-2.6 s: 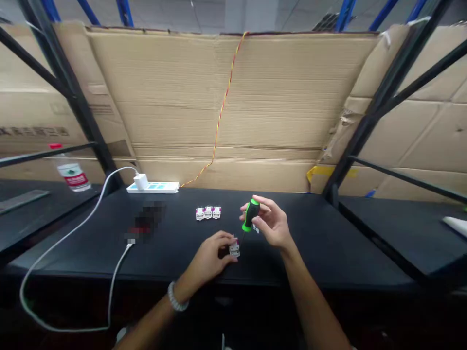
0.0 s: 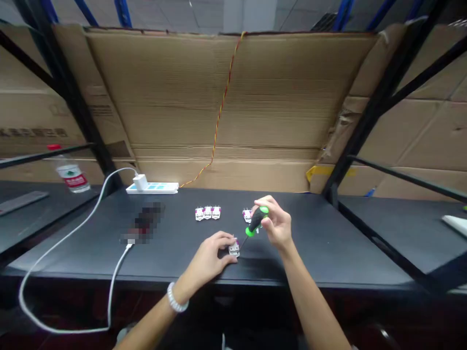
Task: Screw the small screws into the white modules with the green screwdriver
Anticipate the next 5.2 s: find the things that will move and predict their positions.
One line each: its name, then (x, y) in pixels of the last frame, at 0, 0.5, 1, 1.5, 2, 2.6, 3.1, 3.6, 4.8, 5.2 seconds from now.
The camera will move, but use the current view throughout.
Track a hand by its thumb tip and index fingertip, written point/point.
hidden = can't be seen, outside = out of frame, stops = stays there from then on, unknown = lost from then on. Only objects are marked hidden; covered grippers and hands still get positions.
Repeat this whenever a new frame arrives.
green and black screwdriver: (253, 225) (255, 221) (251, 220) (251, 222) (256, 223) (249, 226) (248, 228) (289, 219) (290, 223) (290, 224)
white and purple module: (234, 250) (234, 249) (234, 249) (233, 250) (233, 249) (233, 250) (234, 249) (231, 220) hidden (223, 212)
white and purple module: (247, 216) (247, 216) (247, 216) (247, 216) (247, 216) (247, 216) (247, 216) (247, 216) (238, 226) (230, 249)
left hand: (237, 258)/(240, 245) (237, 259)/(240, 245) (236, 258)/(240, 245) (237, 258)/(240, 246) (237, 257)/(239, 246) (237, 258)/(240, 247) (236, 258)/(239, 248) (230, 228)/(235, 219) (233, 230)/(239, 225) (224, 251)/(235, 247)
right hand: (261, 221)/(254, 205) (258, 217)/(267, 201) (255, 218)/(258, 202) (250, 222)/(257, 205) (251, 217)/(255, 197) (248, 225)/(246, 209) (241, 220)/(245, 208) (303, 203)/(304, 194) (300, 210)/(297, 200) (300, 210)/(298, 200)

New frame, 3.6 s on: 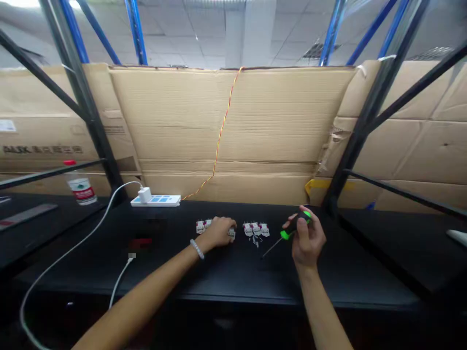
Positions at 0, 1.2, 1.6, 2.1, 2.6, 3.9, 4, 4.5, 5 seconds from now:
green and black screwdriver: (287, 232) (289, 236) (289, 238) (298, 237) (298, 237) (298, 239) stops
white and purple module: (231, 233) hidden (223, 225) stops
white and purple module: (248, 229) (238, 239) (230, 263) stops
left hand: (231, 241)/(236, 232) (234, 243)/(239, 238) (225, 265)/(235, 261) (249, 236)/(254, 239) (242, 243)/(247, 242) (238, 230)/(242, 235) (231, 235)/(236, 239) (225, 253)/(230, 260) (222, 262)/(230, 267)
right hand: (300, 217)/(301, 208) (298, 223)/(295, 213) (298, 223)/(296, 214) (312, 222)/(308, 214) (311, 221)/(307, 213) (308, 221)/(305, 213) stops

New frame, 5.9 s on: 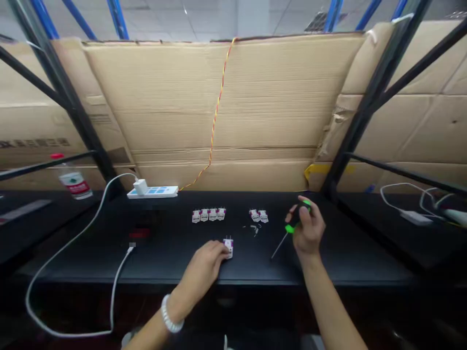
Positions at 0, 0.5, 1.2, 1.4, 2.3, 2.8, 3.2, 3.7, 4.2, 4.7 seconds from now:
green and black screwdriver: (292, 226) (292, 226) (291, 226) (289, 225) (276, 226) (277, 226) (277, 226) (276, 225) (253, 257) (246, 259)
left hand: (225, 252)/(229, 258) (221, 250)/(227, 256) (218, 252)/(231, 246) (220, 253)/(234, 244) (226, 253)/(230, 258) (225, 253)/(229, 259) (224, 252)/(229, 259) (222, 250)/(226, 256) stops
right hand: (301, 206)/(299, 199) (301, 207)/(298, 199) (300, 207)/(298, 199) (299, 207)/(296, 199) (287, 211)/(283, 200) (287, 211)/(284, 200) (287, 211)/(284, 200) (287, 210)/(283, 200) (243, 259)/(232, 256) (240, 263)/(229, 258)

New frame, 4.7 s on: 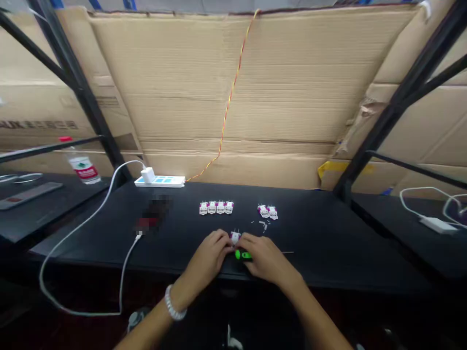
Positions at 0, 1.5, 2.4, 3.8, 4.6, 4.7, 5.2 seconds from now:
green and black screwdriver: (254, 255) (256, 256) (265, 243) (260, 267) (275, 256) (275, 256) (267, 260)
left hand: (231, 246)/(234, 250) (229, 251)/(238, 250) (231, 253)/(239, 247) (232, 253)/(239, 237) (245, 276)/(252, 278) (243, 271)/(251, 278) (235, 254)/(241, 256)
right hand: (247, 258)/(236, 252) (249, 259)/(237, 255) (255, 249)/(249, 241) (255, 270)/(243, 267) (269, 259)/(253, 252) (268, 259)/(252, 252) (253, 261)/(243, 257)

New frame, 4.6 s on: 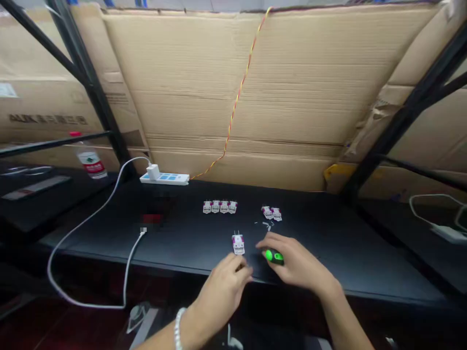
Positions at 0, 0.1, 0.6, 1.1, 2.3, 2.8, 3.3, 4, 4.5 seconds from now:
green and black screwdriver: (279, 258) (279, 258) (271, 261) (261, 255) (262, 256) (261, 257) (261, 257) (261, 257) (279, 258)
left hand: (248, 276)/(255, 278) (246, 271)/(254, 279) (239, 253)/(244, 256) (237, 246)/(244, 248) (236, 250)/(244, 251) (236, 251)/(244, 253) (236, 251)/(245, 252) (237, 250)/(246, 252) (237, 251)/(242, 245)
right hand: (273, 260)/(256, 252) (272, 260)/(255, 253) (257, 262)/(246, 257) (250, 255)/(239, 251) (250, 257)/(241, 256) (250, 257)/(240, 257) (253, 259)/(239, 255) (252, 258)/(240, 254) (263, 261)/(254, 247)

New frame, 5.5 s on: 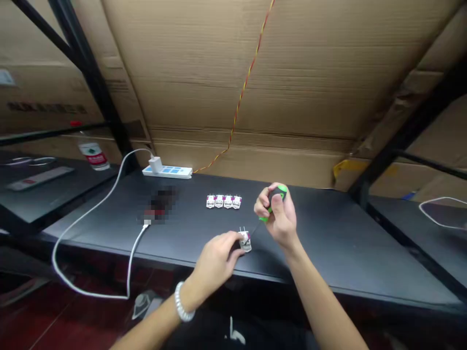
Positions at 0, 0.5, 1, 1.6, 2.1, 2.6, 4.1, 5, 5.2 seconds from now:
green and black screwdriver: (269, 211) (267, 211) (267, 212) (259, 214) stops
right hand: (274, 193)/(269, 192) (272, 195)/(268, 195) (271, 196)/(267, 195) (262, 205)/(258, 185) (256, 203)/(257, 192) (268, 203)/(254, 190) (262, 211)/(252, 193) (262, 211)/(254, 193) (255, 211)/(255, 189)

